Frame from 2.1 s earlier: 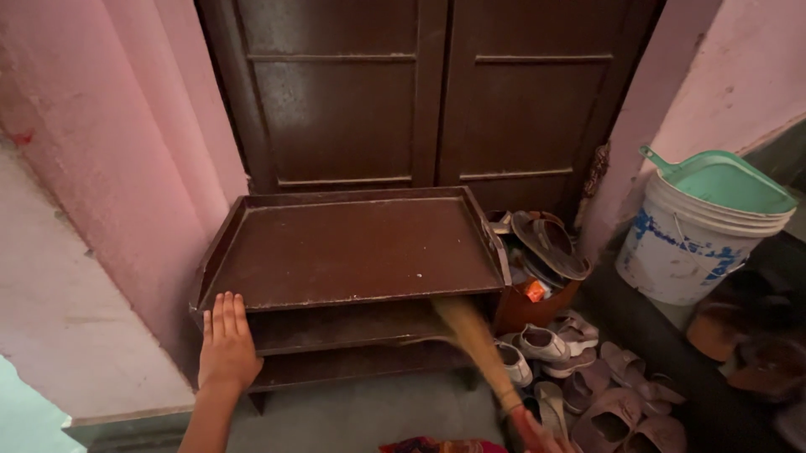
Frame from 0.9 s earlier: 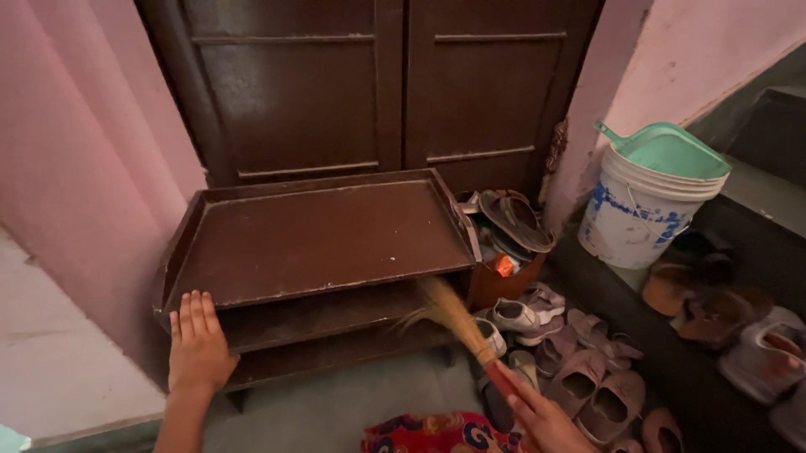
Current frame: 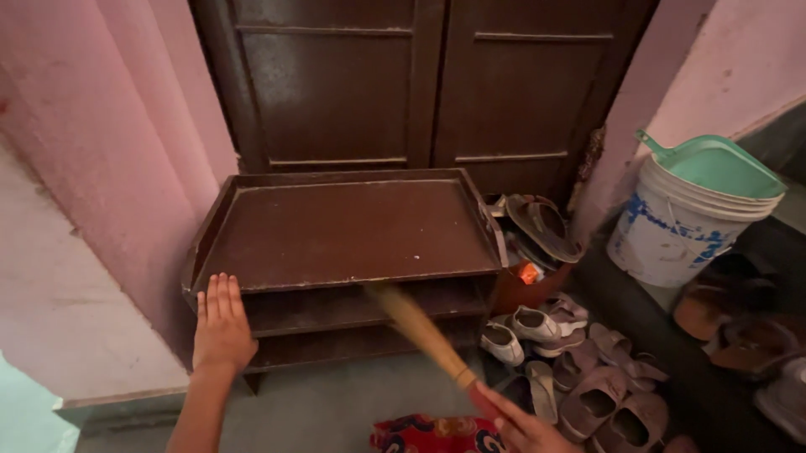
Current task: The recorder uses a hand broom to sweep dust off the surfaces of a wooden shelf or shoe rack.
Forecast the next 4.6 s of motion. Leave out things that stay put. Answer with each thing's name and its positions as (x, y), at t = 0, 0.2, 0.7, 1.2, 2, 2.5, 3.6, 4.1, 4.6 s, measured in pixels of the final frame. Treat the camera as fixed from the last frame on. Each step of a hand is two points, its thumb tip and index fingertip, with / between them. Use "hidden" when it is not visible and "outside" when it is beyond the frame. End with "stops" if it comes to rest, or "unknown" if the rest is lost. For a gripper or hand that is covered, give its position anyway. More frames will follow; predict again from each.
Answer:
straw hand broom with red handle: (467, 380) (461, 378) (474, 351) (445, 331) (384, 323) (429, 346) (480, 383) (534, 380) (485, 395)
left hand: (244, 332)/(229, 274) (236, 333)/(224, 279) (227, 322)/(227, 280) (223, 319)/(231, 279) (217, 326)/(231, 279) (222, 323)/(232, 277) stops
right hand: (494, 418)/(479, 386) (487, 417)/(473, 381) (516, 386)/(501, 346) (480, 356)/(464, 318) (424, 349)/(408, 317) (477, 363)/(453, 333) (529, 411)/(506, 371) (566, 425)/(562, 389) (527, 427)/(517, 393)

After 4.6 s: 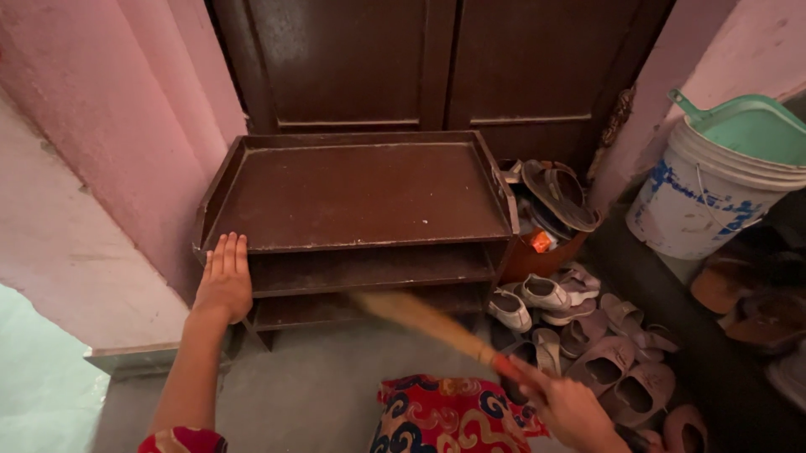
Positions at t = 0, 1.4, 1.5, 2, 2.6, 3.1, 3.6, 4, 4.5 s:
straw hand broom with red handle: (487, 356) (424, 333) (409, 336) (422, 377) (426, 363) (431, 349) (374, 346) (414, 370) (480, 351)
right hand: (527, 388)/(519, 356) (456, 365)/(443, 332) (439, 362)/(420, 332) (468, 396)/(444, 370) (458, 394)/(448, 371) (460, 380)/(450, 346) (404, 367)/(388, 340) (450, 384)/(430, 361) (507, 382)/(501, 350)

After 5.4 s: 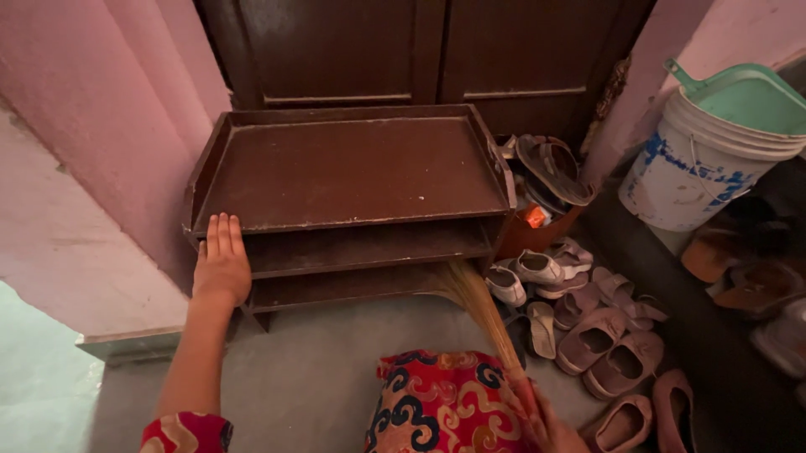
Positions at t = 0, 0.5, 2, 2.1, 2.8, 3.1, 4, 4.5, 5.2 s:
straw hand broom with red handle: (515, 374) (594, 411) (553, 248) (523, 263) (523, 212) (509, 235) (535, 202) (531, 220) (537, 220)
right hand: (526, 407)/(532, 380) (612, 440)/(604, 398) (597, 310)/(583, 254) (574, 312)/(558, 267) (569, 258)/(554, 215) (567, 282)/(553, 229) (571, 246)/(571, 208) (576, 266)/(580, 229) (583, 275)/(577, 233)

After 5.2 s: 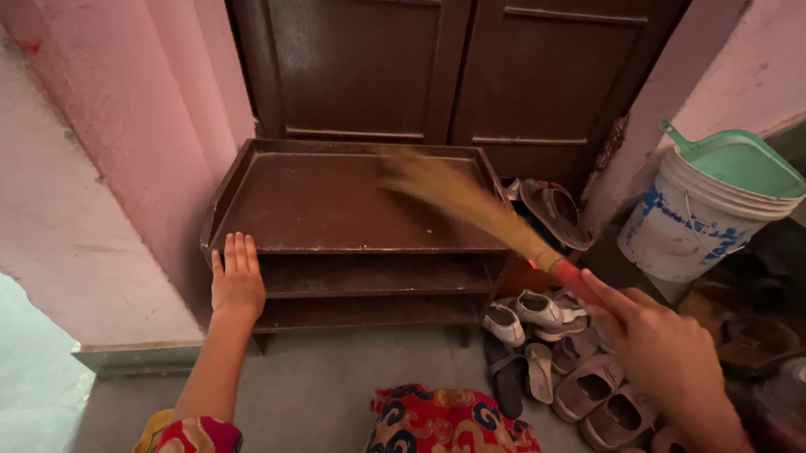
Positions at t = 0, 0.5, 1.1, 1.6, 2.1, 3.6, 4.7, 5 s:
straw hand broom with red handle: (549, 260) (501, 284) (493, 279) (455, 243) (388, 220) (409, 215) (445, 264) (476, 247)
left hand: (248, 279)/(246, 235) (247, 278)/(245, 234) (248, 280)/(247, 235) (248, 279)/(246, 235) (249, 280)/(245, 236) (245, 282)/(245, 237) (259, 292)/(245, 245) (300, 312)/(295, 264)
right hand: (593, 316)/(588, 275) (549, 333)/(538, 286) (536, 323)/(523, 282) (492, 281)/(485, 252) (432, 251)/(418, 225) (444, 249)/(437, 223) (497, 295)/(481, 263) (516, 282)/(507, 254)

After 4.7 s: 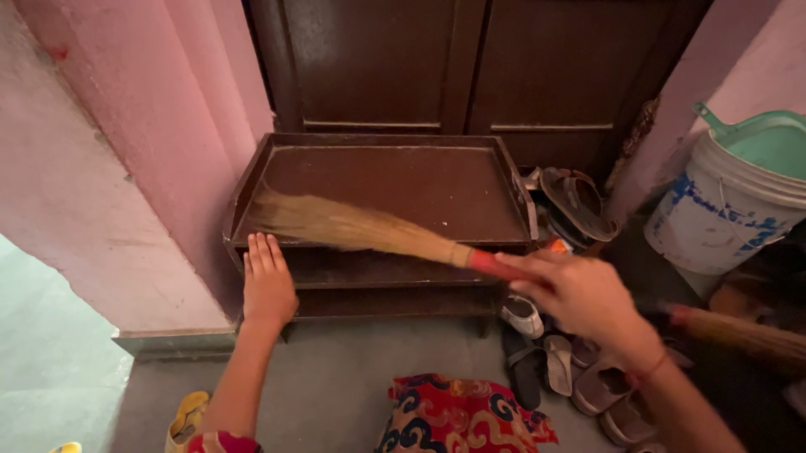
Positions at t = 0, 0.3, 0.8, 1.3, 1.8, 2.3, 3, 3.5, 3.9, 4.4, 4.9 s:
straw hand broom with red handle: (461, 255) (493, 237) (499, 271) (517, 287) (518, 305) (560, 288) (580, 285) (561, 311) (554, 299) (571, 312) (526, 348)
left hand: (279, 281)/(266, 236) (319, 301)/(313, 254) (311, 304)/(308, 304) (293, 287)/(287, 290) (292, 273)/(287, 275) (253, 224)/(246, 228) (229, 207)/(229, 208) (229, 204)/(227, 202) (227, 208)/(226, 206) (232, 212)/(231, 209) (229, 214)/(230, 212)
right hand: (514, 286)/(498, 254) (535, 273)/(525, 244) (549, 309)/(539, 273) (574, 324)/(559, 287) (571, 347)/(556, 310) (610, 337)/(597, 299) (632, 338)/(622, 302) (613, 360)/(623, 320) (589, 345)/(604, 315) (596, 351)/(615, 318) (558, 372)/(572, 337)

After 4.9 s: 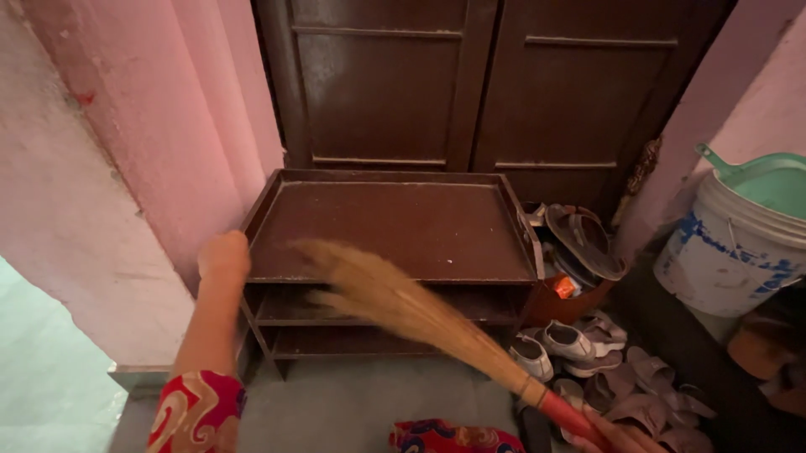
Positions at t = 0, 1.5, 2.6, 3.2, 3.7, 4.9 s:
straw hand broom with red handle: (533, 391) (496, 335) (457, 266) (624, 278) (507, 277) (522, 314)
right hand: (566, 418)/(579, 381) (533, 382)/(533, 351) (490, 303)/(486, 284) (666, 343)/(672, 317) (548, 319)/(545, 298) (568, 365)/(567, 341)

